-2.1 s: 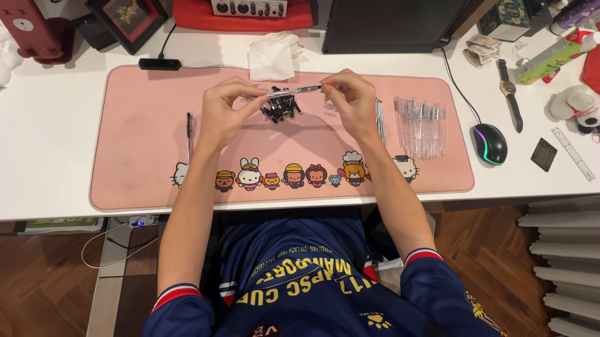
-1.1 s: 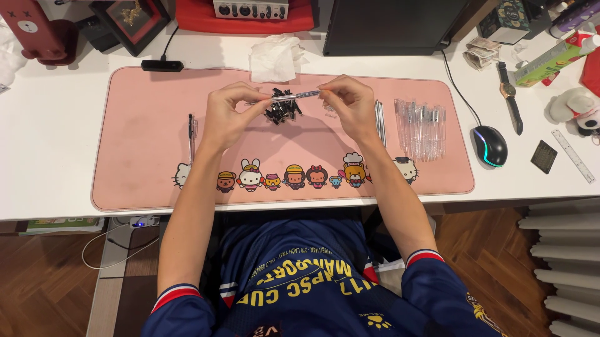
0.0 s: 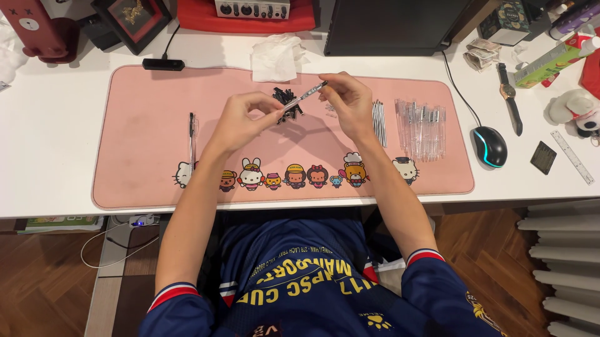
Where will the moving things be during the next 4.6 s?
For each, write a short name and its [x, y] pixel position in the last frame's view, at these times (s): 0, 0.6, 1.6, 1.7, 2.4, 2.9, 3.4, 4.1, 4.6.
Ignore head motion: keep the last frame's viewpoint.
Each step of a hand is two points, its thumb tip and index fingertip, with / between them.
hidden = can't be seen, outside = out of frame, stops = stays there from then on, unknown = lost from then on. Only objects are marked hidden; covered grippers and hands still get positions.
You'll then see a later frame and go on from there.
left hand: [280, 116]/[284, 106] [297, 128]/[296, 125] [298, 134]/[305, 131] [298, 135]/[305, 131] [298, 136]/[303, 132] [297, 135]/[302, 131] [298, 126]/[297, 131] [299, 127]/[299, 130] [296, 128]/[304, 125]
right hand: [322, 88]/[318, 77] [304, 99]/[313, 63] [311, 95]/[320, 69] [310, 95]/[319, 70] [310, 95]/[319, 65] [310, 95]/[320, 66] [298, 105]/[317, 60] [303, 102]/[318, 67] [311, 94]/[325, 57]

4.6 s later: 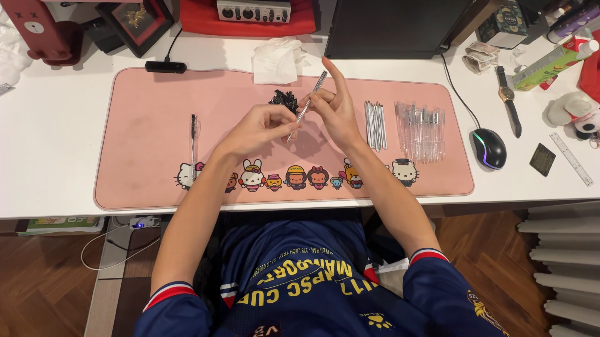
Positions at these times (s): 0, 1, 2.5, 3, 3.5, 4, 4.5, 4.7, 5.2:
clear pen with black tip: [307, 106] [302, 89] [291, 98] [296, 90] [314, 89] [297, 105] [286, 104] [282, 92] [285, 94]
left hand: [297, 130]/[304, 126] [268, 90]/[264, 84] [274, 94]/[275, 90] [262, 86]/[262, 81] [292, 115]/[290, 104] [273, 92]/[285, 86] [273, 92]/[276, 93] [269, 91]/[270, 90] [273, 93]/[272, 89]
right hand: [311, 96]/[325, 60] [317, 91]/[315, 90] [309, 101]/[308, 94] [318, 93]/[317, 90] [313, 94]/[309, 86] [304, 109]/[290, 110] [310, 107]/[294, 103] [315, 99]/[307, 91] [312, 100]/[305, 94]

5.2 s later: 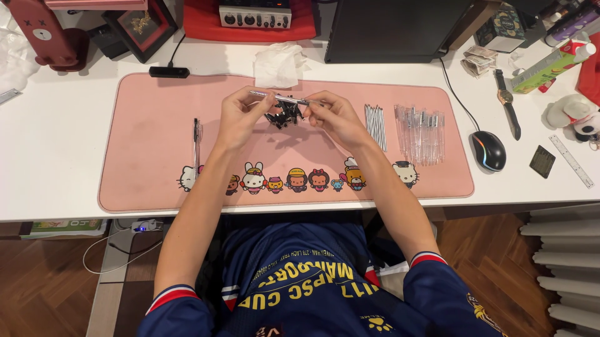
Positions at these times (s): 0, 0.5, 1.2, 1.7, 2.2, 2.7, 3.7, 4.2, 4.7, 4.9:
clear pen with black tip: [286, 99] [280, 102] [189, 125] [181, 140] [192, 145] stops
left hand: [274, 98]/[273, 94] [282, 100]/[283, 96] [185, 119]/[195, 111] [170, 153]/[189, 142] [177, 163]/[191, 142] [295, 114]/[285, 117] [295, 111]/[290, 118] stops
right hand: [313, 105]/[306, 99] [299, 124]/[290, 107] [303, 125]/[293, 111] [300, 131]/[290, 115] [299, 131]/[289, 116] [302, 127]/[295, 116] [446, 126]/[456, 129] [452, 138]/[454, 140] [449, 133]/[451, 137] [449, 134]/[450, 141]

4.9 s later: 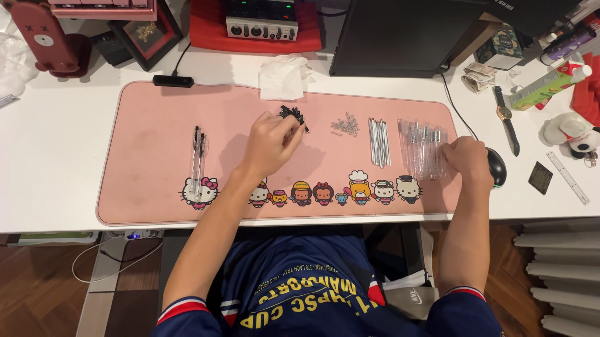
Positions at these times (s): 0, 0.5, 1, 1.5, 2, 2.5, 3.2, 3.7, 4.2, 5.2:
clear empty pen barrel: [445, 153] [461, 134] [422, 108] [306, 130] [278, 89] [274, 87] [273, 80] [273, 80] [298, 88] [300, 105]
white tissue: [284, 78] [284, 78] [284, 78] [284, 78] [284, 78] [284, 68] [293, 58] [294, 69] [306, 98] [303, 105]
left hand: [301, 127]/[296, 135] [300, 127]/[294, 136] [305, 127]/[304, 131] [297, 120]/[303, 121] [253, 90]/[261, 90] [249, 93]/[254, 93] [246, 92]/[250, 91] [247, 92]/[251, 90] [276, 104]/[278, 98] [301, 129]/[302, 113]
right hand: [450, 149]/[451, 156] [469, 144]/[463, 158] [428, 116]/[427, 110] [313, 136]/[314, 126] [300, 99]/[302, 88] [292, 55]/[290, 59] [303, 47]/[309, 36] [306, 40]/[314, 22] [321, 77]/[327, 57] [301, 105]/[305, 101]

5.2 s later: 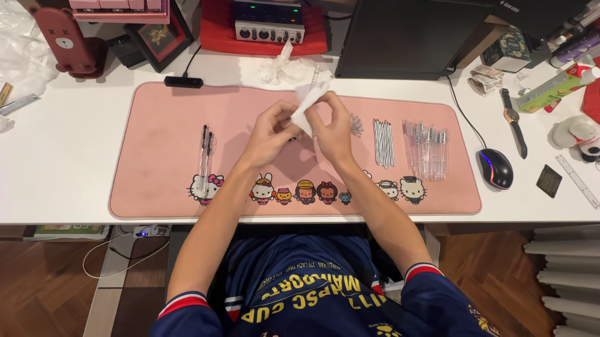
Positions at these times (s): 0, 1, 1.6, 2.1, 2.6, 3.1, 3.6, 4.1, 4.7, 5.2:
clear empty pen barrel: [305, 105] [319, 112] [317, 107] [321, 107] [321, 106] [320, 109] [321, 104] [318, 110] [323, 104] [324, 107]
white tissue: [307, 105] [322, 100] [312, 100] [333, 93] [314, 101] [331, 94] [310, 101] [331, 96] [316, 101] [325, 97]
left hand: [305, 128]/[307, 113] [309, 127]/[315, 124] [310, 123]/[306, 116] [308, 122]/[307, 116] [309, 122]/[309, 120] [306, 118]/[312, 124] [308, 122]/[308, 120] [312, 123]/[307, 120] [308, 122]/[306, 125] [311, 123]/[308, 125]
right hand: [306, 105]/[310, 101] [337, 95]/[324, 92] [321, 101]/[317, 89] [346, 90]/[340, 77] [323, 101]/[317, 92] [344, 91]/[339, 78] [322, 106]/[315, 99] [341, 91]/[336, 80] [328, 101]/[322, 92] [336, 95]/[328, 86]

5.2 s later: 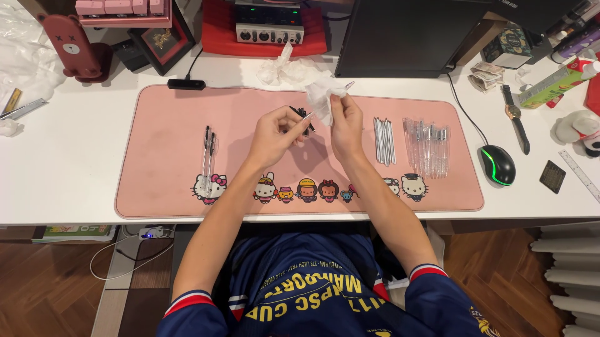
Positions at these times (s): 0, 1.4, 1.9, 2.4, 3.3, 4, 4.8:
clear empty pen barrel: [323, 107] [323, 110] [319, 110] [324, 97] [305, 117] [306, 114] [311, 125]
white tissue: [324, 96] [340, 92] [332, 93] [308, 102] [313, 109] [315, 99] [315, 103]
left hand: [310, 122]/[307, 124] [310, 123]/[308, 125] [309, 122]/[306, 125] [308, 118]/[306, 123] [309, 123]/[306, 106] [293, 112]/[300, 110] [309, 120]/[315, 126]
right hand: [335, 94]/[327, 86] [356, 90]/[350, 78] [345, 92]/[338, 82] [316, 103]/[311, 100] [322, 105]/[309, 105] [326, 100]/[317, 95] [324, 100]/[316, 98]

